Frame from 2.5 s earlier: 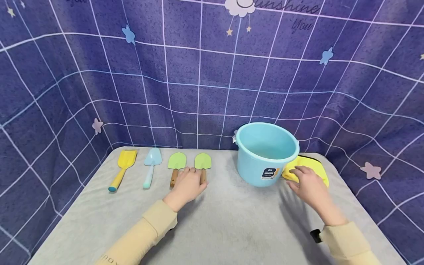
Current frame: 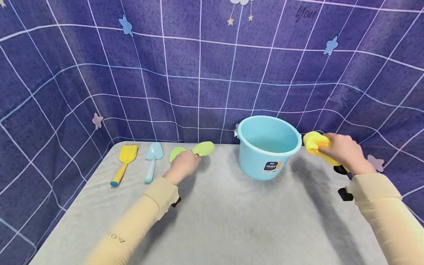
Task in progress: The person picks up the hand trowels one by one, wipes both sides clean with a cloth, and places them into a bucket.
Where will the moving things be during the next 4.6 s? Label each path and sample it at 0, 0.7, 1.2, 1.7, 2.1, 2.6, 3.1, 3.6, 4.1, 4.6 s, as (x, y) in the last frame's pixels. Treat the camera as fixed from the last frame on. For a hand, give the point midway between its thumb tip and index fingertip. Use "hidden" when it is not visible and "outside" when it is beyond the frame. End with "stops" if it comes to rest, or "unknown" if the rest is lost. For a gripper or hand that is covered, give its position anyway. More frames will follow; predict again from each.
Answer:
green trowel with wooden handle: (198, 152) (194, 144) (204, 159) (217, 174) (222, 184) (223, 191) (225, 193) (220, 193) (218, 192) (211, 190)
yellow cloth with black trim: (321, 146) (313, 126) (283, 129) (251, 155) (239, 174) (237, 185) (241, 188) (247, 188) (253, 188) (260, 186)
left hand: (192, 161) (186, 154) (190, 168) (201, 182) (207, 190) (210, 198) (208, 199) (201, 199) (197, 199) (191, 196)
right hand: (315, 142) (311, 122) (283, 130) (252, 160) (241, 179) (241, 192) (245, 194) (250, 194) (257, 195) (263, 193)

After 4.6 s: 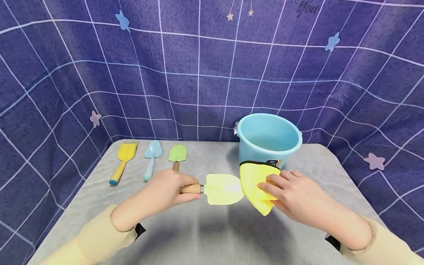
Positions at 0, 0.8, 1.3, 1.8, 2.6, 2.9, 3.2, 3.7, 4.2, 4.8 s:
green trowel with wooden handle: (211, 189) (219, 186) (224, 186) (222, 190) (220, 188) (217, 187) (213, 186) (206, 183) (210, 183) (217, 185)
yellow cloth with black trim: (260, 185) (256, 178) (238, 180) (233, 184) (240, 183) (245, 183) (248, 183) (255, 180) (249, 168) (229, 169)
left hand: (190, 196) (203, 192) (214, 193) (212, 196) (206, 193) (202, 193) (199, 191) (191, 190) (196, 189) (202, 191)
right hand: (263, 192) (259, 182) (241, 185) (235, 191) (241, 191) (247, 191) (251, 190) (257, 185) (252, 174) (232, 174)

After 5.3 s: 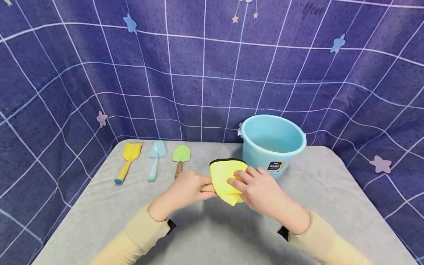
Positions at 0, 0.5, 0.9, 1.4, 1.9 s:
yellow cloth with black trim: (229, 180) (231, 182) (240, 181) (246, 182) (254, 181)
right hand: (232, 185) (234, 188) (242, 187) (248, 187) (256, 186)

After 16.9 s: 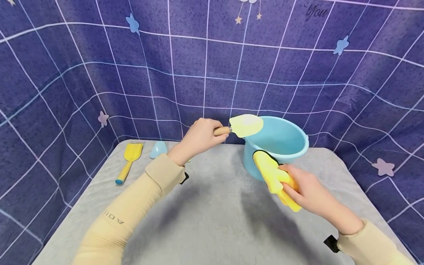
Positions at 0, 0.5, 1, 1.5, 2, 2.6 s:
green trowel with wooden handle: (235, 128) (247, 128) (252, 134) (255, 137) (259, 144) hidden
yellow cloth with black trim: (277, 179) (271, 183) (268, 186) stops
left hand: (218, 135) (233, 133) (241, 135) (244, 136) (252, 138) (255, 143)
right hand: (275, 178) (270, 182) (267, 185) stops

